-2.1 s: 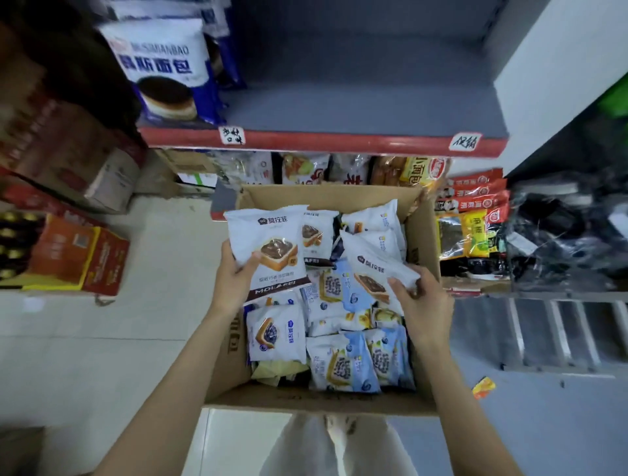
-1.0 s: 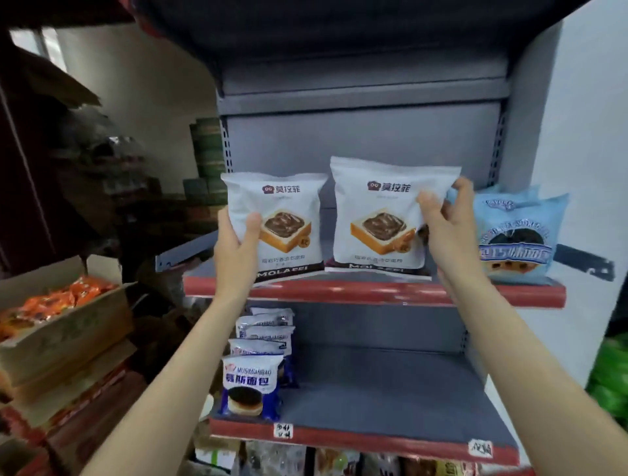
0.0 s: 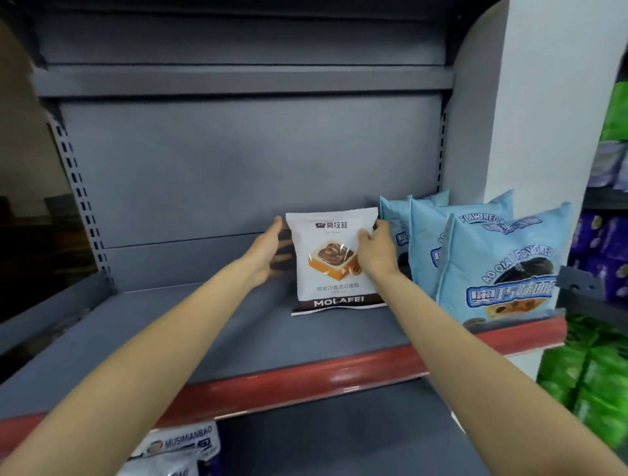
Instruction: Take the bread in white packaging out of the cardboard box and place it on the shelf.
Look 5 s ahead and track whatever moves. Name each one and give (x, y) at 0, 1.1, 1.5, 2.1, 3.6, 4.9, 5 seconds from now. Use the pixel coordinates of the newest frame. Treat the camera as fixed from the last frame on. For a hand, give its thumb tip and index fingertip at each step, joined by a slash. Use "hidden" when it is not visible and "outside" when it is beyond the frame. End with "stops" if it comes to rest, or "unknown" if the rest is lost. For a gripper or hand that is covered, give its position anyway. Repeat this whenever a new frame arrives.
white Molafei chocolate bread packet: (335, 260) (325, 250) (340, 255) stops
white Molafei chocolate bread packet: outside outside outside outside outside (404, 436) (366, 316)
left hand: (280, 217)/(296, 228) (322, 251)/(285, 219) (303, 290)/(304, 282) outside outside outside outside/(34, 440)
right hand: (367, 228)/(370, 224) (330, 250)/(357, 215) (353, 311)/(347, 286) outside outside (429, 454)/(497, 321) (378, 323)/(455, 217)

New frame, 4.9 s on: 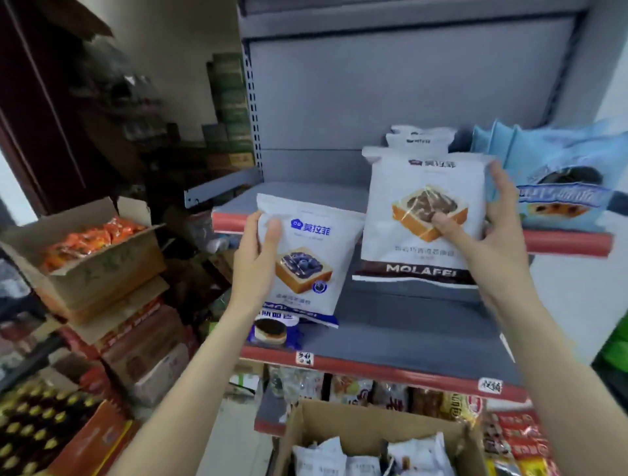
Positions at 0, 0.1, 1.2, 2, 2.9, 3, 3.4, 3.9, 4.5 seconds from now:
white Molafei chocolate bread packet: (424, 216) (421, 168) (468, 167) stops
white Molafei blueberry bread packet: (305, 259) (299, 223) (422, 175) (437, 182) stops
white Molafei blueberry bread packet: outside outside outside outside outside outside outside outside (365, 213)
light blue and white toast packet: outside outside outside outside outside outside outside outside (477, 302)
left hand: (276, 217)/(279, 213) (274, 183)/(278, 182) (410, 148)/(394, 152) (360, 338)/(361, 338) outside outside outside outside/(295, 464) (353, 179)/(350, 173)
right hand: (432, 215)/(487, 162) (425, 166)/(487, 109) (430, 195)/(438, 176) (408, 379)/(398, 372) outside outside outside outside (493, 276)/(500, 248)

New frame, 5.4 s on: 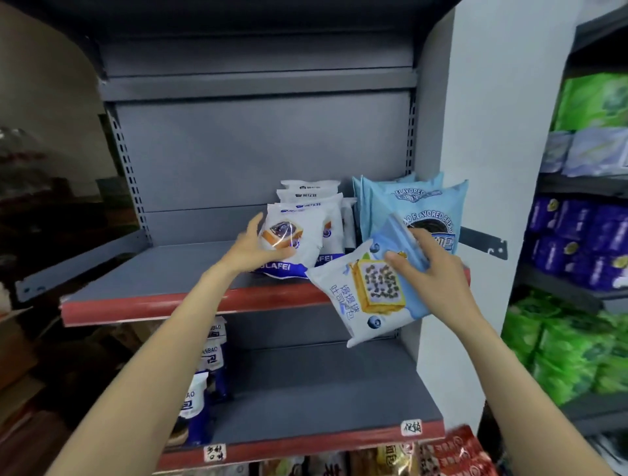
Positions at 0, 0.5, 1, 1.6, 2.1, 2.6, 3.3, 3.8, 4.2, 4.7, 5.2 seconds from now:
white Molafei blueberry bread packet: (291, 238) (303, 229) (299, 235) (305, 246) stops
light blue and white toast packet: (375, 282) (384, 284) (338, 286) (188, 195) (242, 214) (231, 205) stops
left hand: (294, 250)/(263, 214) (308, 245)/(267, 199) (278, 224)/(257, 199) (168, 206)/(141, 178) (212, 230)/(211, 197) (195, 214)/(203, 210) outside outside outside outside outside
right hand: (387, 252)/(394, 233) (398, 251)/(406, 252) (338, 253)/(342, 244) (195, 208)/(204, 173) (239, 231)/(247, 200) (215, 226)/(206, 208) outside outside outside outside outside

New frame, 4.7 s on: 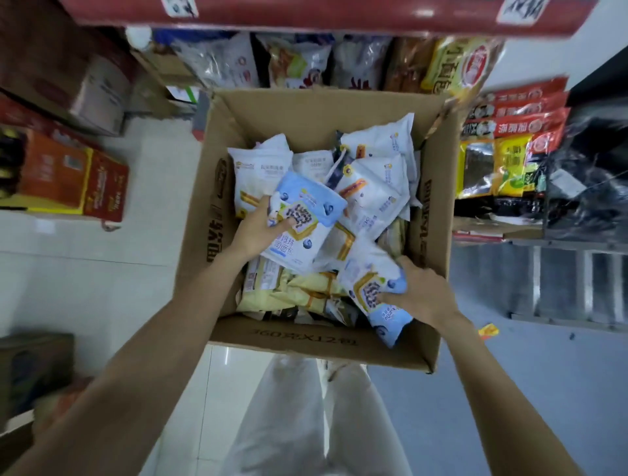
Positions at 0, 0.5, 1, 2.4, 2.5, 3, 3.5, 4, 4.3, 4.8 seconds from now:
light blue and white toast packet: (299, 219) (110, 157) hidden hidden hidden hidden hidden hidden hidden hidden
light blue and white toast packet: (374, 290) (395, 187) hidden hidden hidden hidden hidden hidden hidden hidden
white XianDu blueberry toast packet: (364, 197) (364, 197) (364, 197) (364, 197) (364, 197) (364, 197) (364, 197) (364, 197) (353, 209) (357, 220)
left hand: (296, 217)/(282, 200) (126, 170)/(113, 137) unknown
right hand: (378, 292)/(390, 265) (411, 212)/(454, 145) unknown

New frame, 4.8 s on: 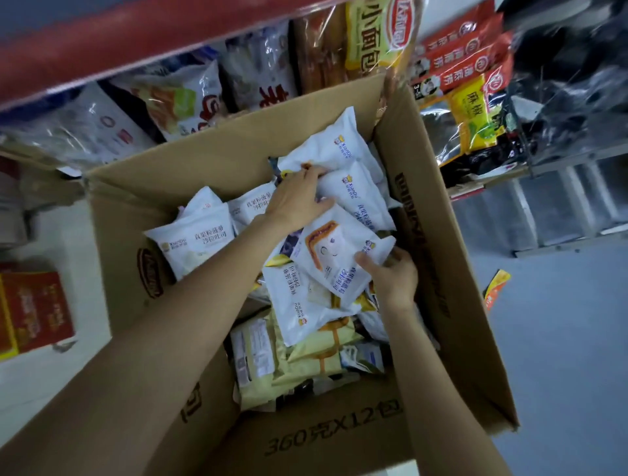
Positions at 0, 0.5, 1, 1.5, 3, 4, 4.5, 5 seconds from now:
white XianDu blueberry toast packet: (336, 250) (327, 259) (384, 297) hidden hidden hidden hidden hidden
white XianDu blueberry toast packet: (355, 194) (330, 181) outside hidden hidden hidden hidden hidden
white XianDu blueberry toast packet: (324, 150) (324, 150) (324, 150) (324, 150) (324, 150) (324, 150) (333, 162) (305, 175)
left hand: (335, 197)/(325, 167) (316, 180)/(300, 163) outside unknown
right hand: (357, 252)/(378, 248) (341, 272)/(357, 251) (422, 288)/(462, 195) unknown

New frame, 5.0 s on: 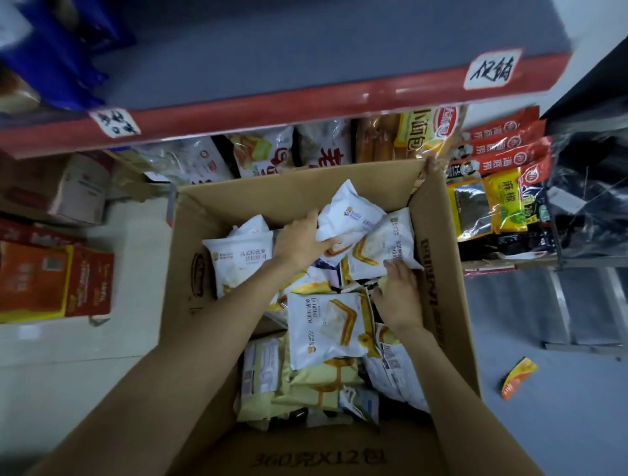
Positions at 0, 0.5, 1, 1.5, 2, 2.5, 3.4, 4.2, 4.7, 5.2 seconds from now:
white XianDu blueberry toast packet: (342, 224) outside hidden hidden hidden hidden hidden hidden hidden hidden
white and yellow toast packet: (238, 263) (238, 263) (238, 263) (238, 263) (238, 263) (238, 263) (238, 263) (242, 269) (249, 280) (184, 294)
white and yellow toast packet: (331, 326) (331, 326) (331, 326) (331, 326) (331, 326) (331, 326) (331, 326) (324, 330) (329, 344) (354, 300)
left hand: (339, 235)/(317, 219) outside unknown
right hand: (376, 284)/(385, 259) (305, 171)/(270, 146) unknown

